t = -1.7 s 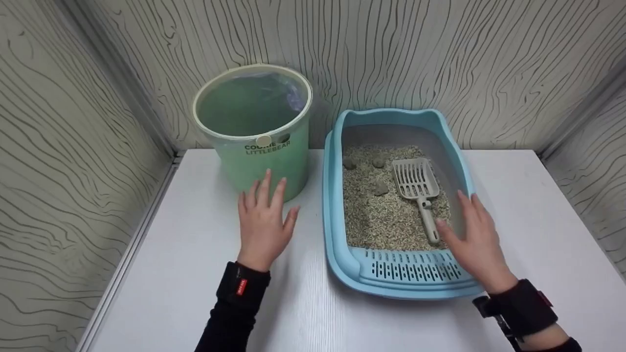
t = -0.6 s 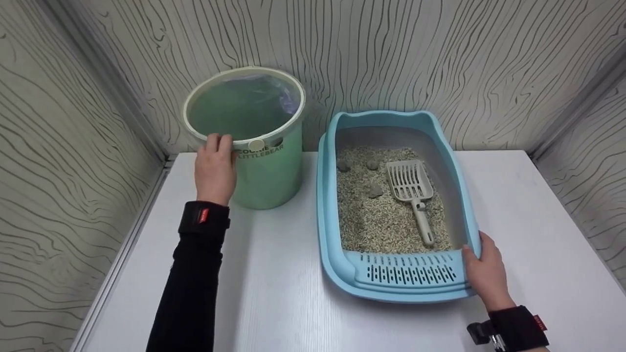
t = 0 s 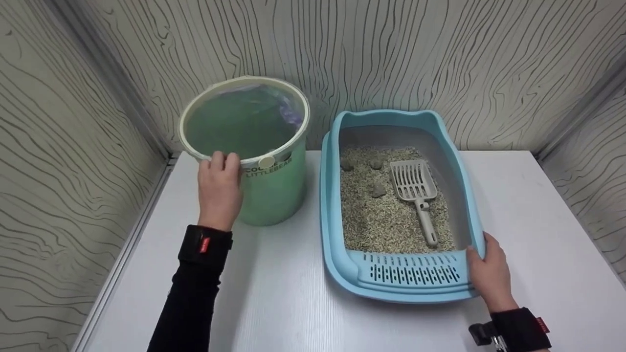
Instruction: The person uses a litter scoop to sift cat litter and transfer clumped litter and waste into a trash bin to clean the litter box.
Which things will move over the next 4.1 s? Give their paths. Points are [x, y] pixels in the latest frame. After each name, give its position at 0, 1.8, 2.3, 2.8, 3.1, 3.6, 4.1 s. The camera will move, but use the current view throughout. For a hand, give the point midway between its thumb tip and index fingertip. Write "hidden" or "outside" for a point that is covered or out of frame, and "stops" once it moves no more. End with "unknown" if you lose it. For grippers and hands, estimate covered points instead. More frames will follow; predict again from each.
green trash bin: [249, 149] [265, 169] stops
white slotted litter scoop: [417, 192] [417, 192] [415, 191] [415, 175] [414, 190] [391, 204] [384, 189]
gray litter clump: [378, 192] [378, 192] [378, 192] [378, 192] [378, 192] [378, 192] [374, 177]
left hand: [248, 175] [257, 200] stops
right hand: [487, 247] [429, 217] [426, 228] [434, 197] [447, 208] [420, 219] [404, 209]

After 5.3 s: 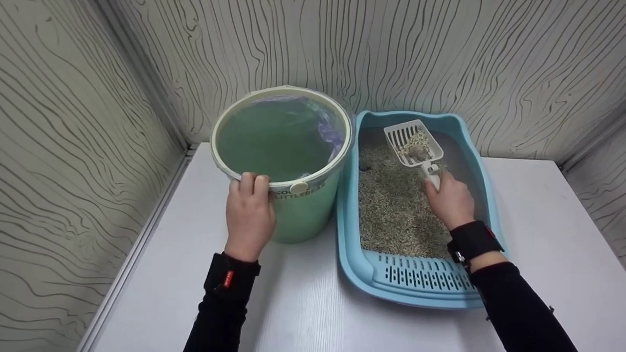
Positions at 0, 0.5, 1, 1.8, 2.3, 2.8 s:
white slotted litter scoop: [420, 154] [418, 159] [417, 164] stops
gray litter clump: [416, 153] [411, 160] [411, 159] [415, 159] [411, 156] [397, 167]
right hand: [440, 192] [440, 195] [437, 200] stops

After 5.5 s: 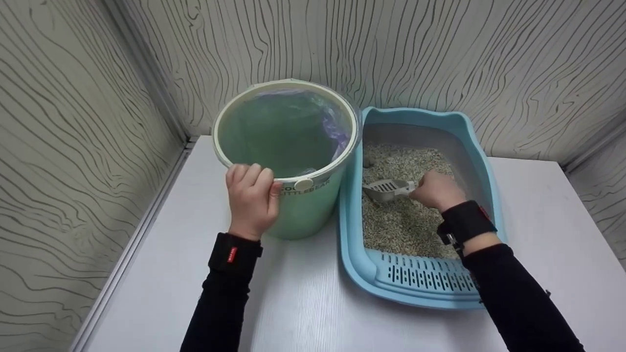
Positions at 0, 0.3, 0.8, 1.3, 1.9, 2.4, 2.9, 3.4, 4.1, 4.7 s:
white slotted litter scoop: [395, 189] [382, 184] [376, 176] [378, 171] [415, 145] [419, 148] [422, 149] [416, 150] stops
gray litter clump: [368, 162] [368, 162] [368, 162] [369, 152] [411, 130] [416, 136] [423, 144] [417, 142] [405, 154] [422, 151]
right hand: [424, 205] [410, 199] [392, 191] [399, 193] [431, 181] [434, 184] [437, 187] [438, 186] [431, 189] [438, 191]

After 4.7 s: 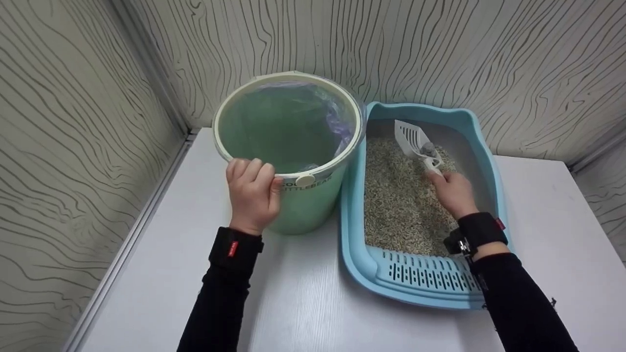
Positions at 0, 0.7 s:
white slotted litter scoop: [421, 151] [430, 140]

